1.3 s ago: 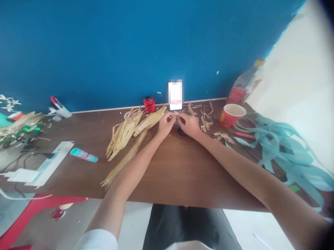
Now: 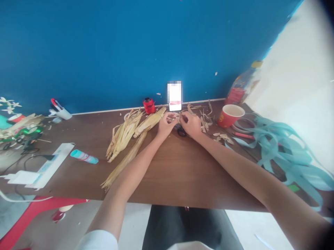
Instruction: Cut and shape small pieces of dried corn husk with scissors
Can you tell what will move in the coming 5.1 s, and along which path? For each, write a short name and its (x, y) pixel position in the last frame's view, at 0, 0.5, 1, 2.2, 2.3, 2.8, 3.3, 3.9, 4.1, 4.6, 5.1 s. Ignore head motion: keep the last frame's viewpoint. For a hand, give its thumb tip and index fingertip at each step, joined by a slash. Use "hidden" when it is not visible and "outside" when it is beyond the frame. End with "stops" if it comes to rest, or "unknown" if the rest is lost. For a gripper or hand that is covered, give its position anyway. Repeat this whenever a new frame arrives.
right hand: (181, 117)/(181, 117) (183, 116)/(181, 116) (180, 117)/(178, 118) (178, 120)/(177, 122) (179, 120)/(178, 122) (180, 120)/(179, 122) (179, 120)/(177, 122) (178, 120)/(179, 124) stops

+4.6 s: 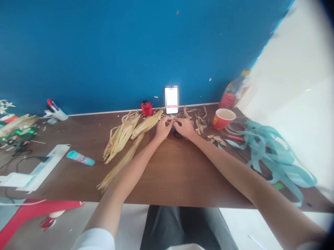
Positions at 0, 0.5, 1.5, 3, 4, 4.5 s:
right hand: (176, 123)/(175, 127) (176, 122)/(176, 126) (178, 121)/(178, 126) (177, 122)/(177, 126) (175, 121)/(172, 118) (175, 122)/(173, 115)

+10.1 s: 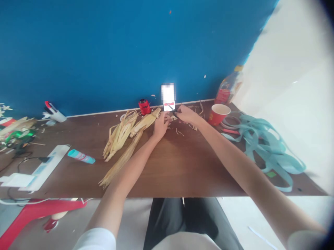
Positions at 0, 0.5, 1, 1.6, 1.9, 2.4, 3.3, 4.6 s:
black-handled scissors: (174, 112) (173, 114) (173, 114) (173, 114) (173, 114) (167, 119) stops
small corn husk piece: hidden (165, 115) (167, 115) (168, 117) (164, 116) (156, 112) stops
left hand: (169, 120)/(170, 114) (167, 115)/(164, 112) (168, 118)/(168, 113) (170, 120)/(171, 118) (167, 116)/(166, 116) (156, 112)/(156, 114) stops
right hand: (175, 114)/(176, 113) (170, 118)/(173, 114) (171, 118)/(174, 114) (172, 117)/(175, 114) (171, 116)/(171, 118) (167, 123)/(170, 125) stops

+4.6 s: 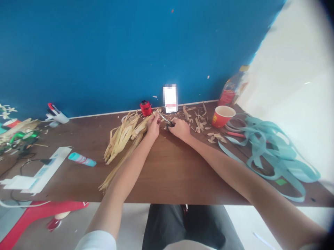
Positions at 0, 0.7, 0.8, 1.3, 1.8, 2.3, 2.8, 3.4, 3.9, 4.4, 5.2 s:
black-handled scissors: (169, 122) (173, 117) (173, 116) (176, 115) (175, 116) (174, 116) (175, 116) (176, 116) (176, 115) (170, 120) (169, 122)
small corn husk piece: (158, 115) (159, 114) (160, 114) (166, 117) (166, 117) (169, 117) (169, 117) (170, 118) (165, 116) (158, 114) (158, 115)
left hand: (159, 113)/(159, 115) (161, 114)/(161, 114) (163, 114)/(162, 114) (169, 117)/(167, 119) (169, 117)/(166, 117) (172, 118)/(172, 118) (171, 118)/(170, 120) (173, 120)/(172, 119) (168, 116)/(166, 117) (160, 114)/(157, 115) (161, 115)/(159, 115)
right hand: (169, 127)/(173, 129) (173, 123)/(175, 126) (173, 122)/(175, 125) (174, 118)/(176, 123) (173, 119)/(175, 122) (174, 121)/(175, 122) (174, 121)/(174, 119) (175, 119)/(176, 119) (174, 119)/(175, 122) (171, 125)/(173, 126) (171, 127)/(174, 128)

